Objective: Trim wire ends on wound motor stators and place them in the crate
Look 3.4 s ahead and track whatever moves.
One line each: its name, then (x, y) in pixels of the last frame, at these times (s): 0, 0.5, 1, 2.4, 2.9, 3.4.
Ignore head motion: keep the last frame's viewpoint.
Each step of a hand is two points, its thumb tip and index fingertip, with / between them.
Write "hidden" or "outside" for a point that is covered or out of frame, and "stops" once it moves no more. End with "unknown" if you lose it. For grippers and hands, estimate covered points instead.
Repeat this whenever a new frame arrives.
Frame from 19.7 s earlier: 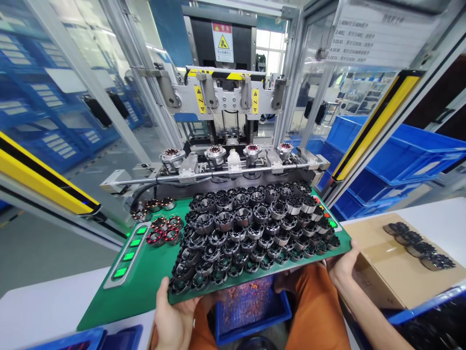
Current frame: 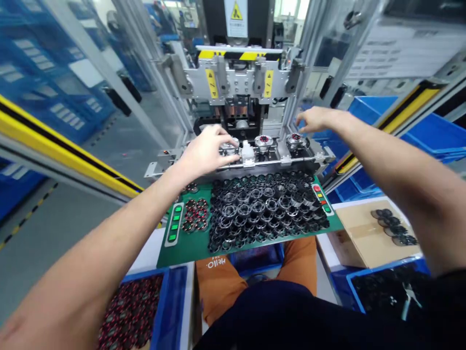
copper-wound motor stator: (295, 138) (295, 137) (304, 122) hidden hidden hidden
left hand: (237, 157)/(235, 149) (270, 145)/(263, 141) (273, 145)/(261, 140) unknown
right hand: (299, 131)/(303, 128) (299, 150)/(302, 150) (300, 131)/(310, 136) (277, 296)/(268, 277) (413, 243)/(400, 232) (397, 241)/(384, 234)

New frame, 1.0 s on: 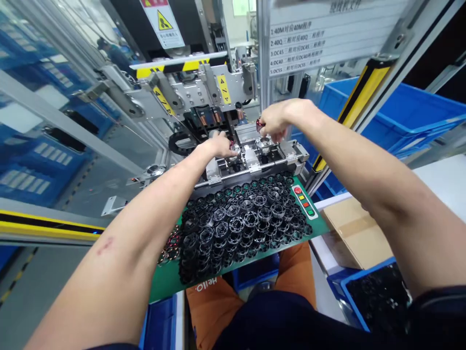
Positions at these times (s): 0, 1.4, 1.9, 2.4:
right hand: (259, 135)/(273, 138) (251, 331)/(244, 306) (407, 234)/(393, 223) (391, 234)/(377, 228)

